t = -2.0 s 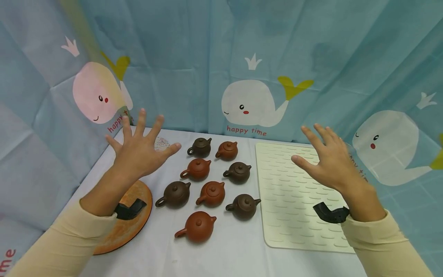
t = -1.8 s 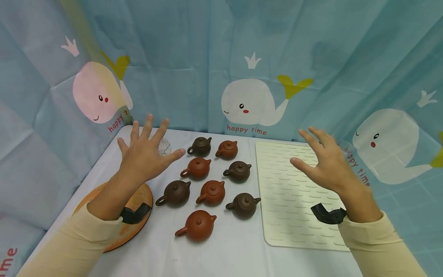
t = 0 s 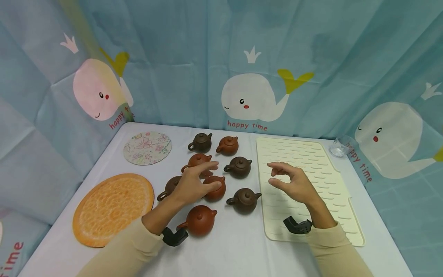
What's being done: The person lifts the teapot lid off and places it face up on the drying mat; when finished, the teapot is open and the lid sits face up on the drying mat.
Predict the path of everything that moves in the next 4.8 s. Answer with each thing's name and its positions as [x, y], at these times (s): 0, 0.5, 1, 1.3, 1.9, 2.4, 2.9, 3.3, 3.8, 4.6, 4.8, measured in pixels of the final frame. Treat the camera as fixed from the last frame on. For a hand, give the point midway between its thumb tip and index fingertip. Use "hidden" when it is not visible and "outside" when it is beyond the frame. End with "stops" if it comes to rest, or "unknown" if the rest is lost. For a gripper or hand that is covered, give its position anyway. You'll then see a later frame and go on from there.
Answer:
dark brown teapot lid: [246, 195] [246, 195] [246, 195] [246, 195] [244, 195] [246, 193] [255, 190] [267, 187] [296, 189] [340, 204] [343, 207]
left hand: [215, 174] [224, 187] [229, 194] [229, 197] [228, 201] stops
right hand: [265, 175] [254, 185] [246, 192] [242, 195] [242, 197] [247, 194] [254, 185] [268, 187] [293, 190] [337, 205] [341, 208]

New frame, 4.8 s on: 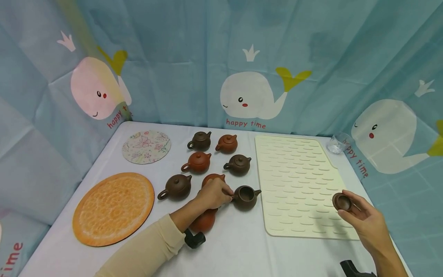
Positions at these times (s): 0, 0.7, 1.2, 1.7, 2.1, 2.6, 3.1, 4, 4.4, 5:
dark brown teapot lid: [341, 202] [343, 211] [338, 215] [334, 217] stops
left hand: [228, 199] [229, 199] [228, 199] [228, 198] [228, 198] [218, 186] [194, 182] [176, 211] [178, 219] [180, 223]
right hand: [339, 203] [338, 212] [334, 215] [328, 217] [329, 216] [339, 208] [327, 199] [273, 195] [234, 200] [197, 210]

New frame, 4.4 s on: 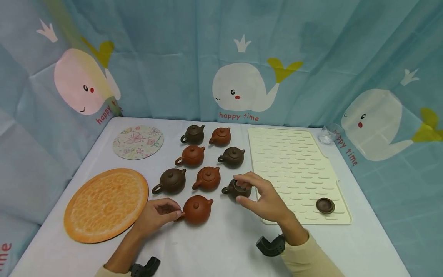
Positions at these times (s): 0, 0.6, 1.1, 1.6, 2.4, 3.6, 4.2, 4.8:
large red clay teapot lid: [197, 206] [197, 206] [195, 207] [195, 205] [210, 189] [267, 182] [293, 183] [297, 187]
right hand: [230, 191] [193, 204] [189, 207] [191, 205] [208, 185] [261, 183] [289, 185] [293, 189]

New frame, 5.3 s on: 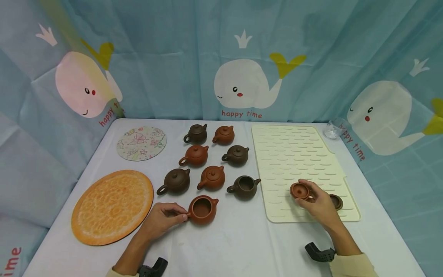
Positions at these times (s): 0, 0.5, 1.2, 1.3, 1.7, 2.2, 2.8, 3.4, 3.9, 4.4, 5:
left hand: [182, 218] [182, 218] [178, 209] [176, 206] [176, 194] [185, 185] [192, 185] stops
right hand: [294, 192] [293, 195] [294, 195] [296, 195] [303, 189] [299, 181] [287, 172] [266, 169] [242, 167] [223, 170] [206, 171]

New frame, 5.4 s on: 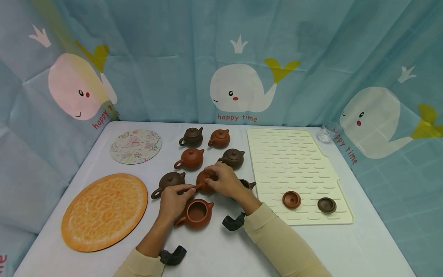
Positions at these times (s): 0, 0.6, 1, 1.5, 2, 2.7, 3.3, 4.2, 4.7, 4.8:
small red clay teapot lid: [207, 178] [207, 178] [207, 177] [207, 175] [209, 172] [214, 172] [224, 172] [265, 173] [286, 174] [289, 175]
right hand: [199, 176] [201, 178] [202, 175] [204, 174] [207, 166] [207, 170] [218, 174] [259, 175] [280, 175] [284, 175]

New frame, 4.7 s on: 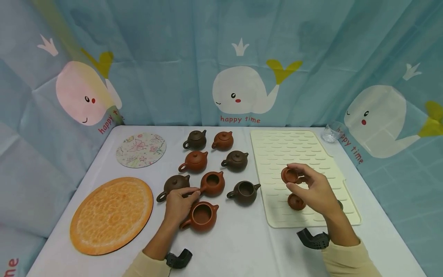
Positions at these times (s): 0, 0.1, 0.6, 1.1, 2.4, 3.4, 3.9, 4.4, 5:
small red clay teapot lid: [290, 175] [293, 176] [310, 178] [320, 182] [319, 190] [318, 191] [318, 191] hidden hidden
left hand: [194, 192] [194, 192] [194, 192] [194, 192] [194, 192] [168, 187] [139, 189] [144, 191] [152, 194]
right hand: [285, 176] [288, 177] [306, 178] [315, 181] [315, 191] [322, 174] [310, 170] [292, 166] [266, 166]

